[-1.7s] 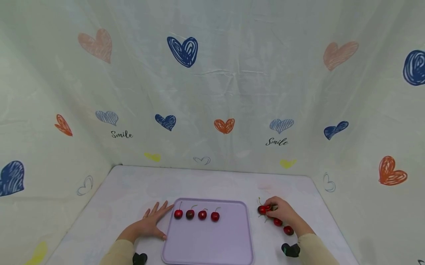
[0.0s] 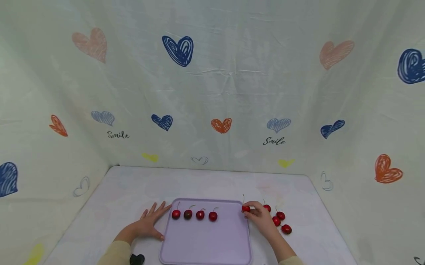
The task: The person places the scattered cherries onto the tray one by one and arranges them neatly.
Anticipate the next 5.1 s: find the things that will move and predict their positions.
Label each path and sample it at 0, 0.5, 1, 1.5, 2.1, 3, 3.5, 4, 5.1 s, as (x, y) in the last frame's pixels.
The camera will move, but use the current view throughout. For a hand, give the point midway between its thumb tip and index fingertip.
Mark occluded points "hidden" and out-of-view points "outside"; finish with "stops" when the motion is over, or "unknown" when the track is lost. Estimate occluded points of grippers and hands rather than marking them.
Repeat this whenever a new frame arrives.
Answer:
red cherry: (246, 209) (234, 216) (230, 217) stops
right hand: (242, 212) (232, 220) (229, 220) (228, 221) (228, 221) (234, 218) (258, 221) (280, 228) (284, 237)

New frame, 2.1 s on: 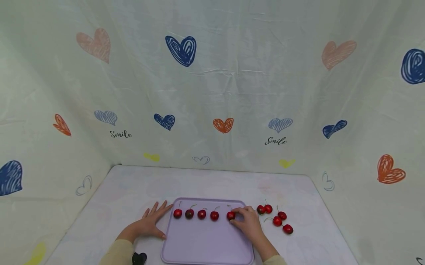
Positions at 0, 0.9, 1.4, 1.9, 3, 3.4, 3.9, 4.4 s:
red cherry: (288, 229) (288, 229) (288, 229) (288, 229) (286, 234) (277, 228) (249, 227) (227, 229)
right hand: (229, 220) (235, 218) (259, 221) (281, 228) (285, 237) (273, 230) (246, 230) (222, 232)

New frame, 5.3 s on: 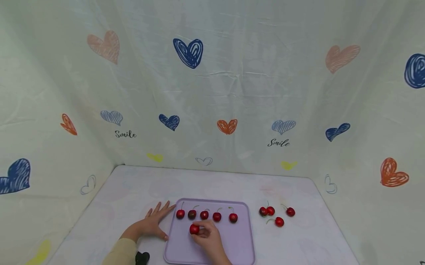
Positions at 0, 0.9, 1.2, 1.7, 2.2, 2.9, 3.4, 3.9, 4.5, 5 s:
red cherry: (195, 230) (177, 236) stops
right hand: (190, 234) (173, 240) (171, 241) (171, 242) (170, 243) (170, 243) (170, 243) (172, 241) (211, 232) (251, 228)

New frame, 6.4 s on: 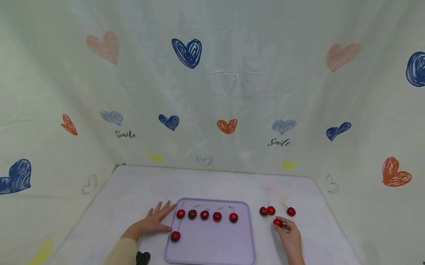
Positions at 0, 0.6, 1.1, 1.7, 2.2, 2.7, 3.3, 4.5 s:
red cherry: (278, 223) (264, 232) (241, 232) (215, 235) (199, 235) (192, 235) stops
right hand: (277, 225) (260, 233) (237, 235) (211, 239) (194, 238) (187, 240) stops

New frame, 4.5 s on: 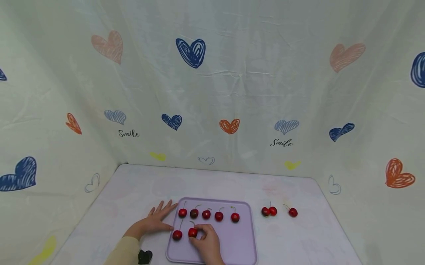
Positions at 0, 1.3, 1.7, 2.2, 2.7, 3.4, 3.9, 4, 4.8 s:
red cherry: (273, 211) (273, 211) (273, 211) (273, 210) (274, 215) (273, 215) (274, 214) (273, 214) (239, 220)
right hand: (188, 237) (260, 222) (269, 219) (267, 217) (267, 219) (270, 217) (273, 215) (272, 216) (235, 222)

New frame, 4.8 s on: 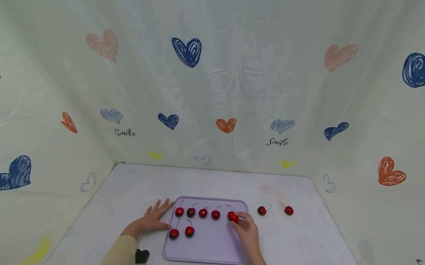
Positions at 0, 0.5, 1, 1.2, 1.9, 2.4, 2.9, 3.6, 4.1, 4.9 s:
red cherry: (235, 219) (215, 224) (203, 231) stops
right hand: (231, 220) (211, 228) (199, 234) (198, 235) (198, 237) (197, 236) (198, 235) (247, 219) (261, 214) (259, 212)

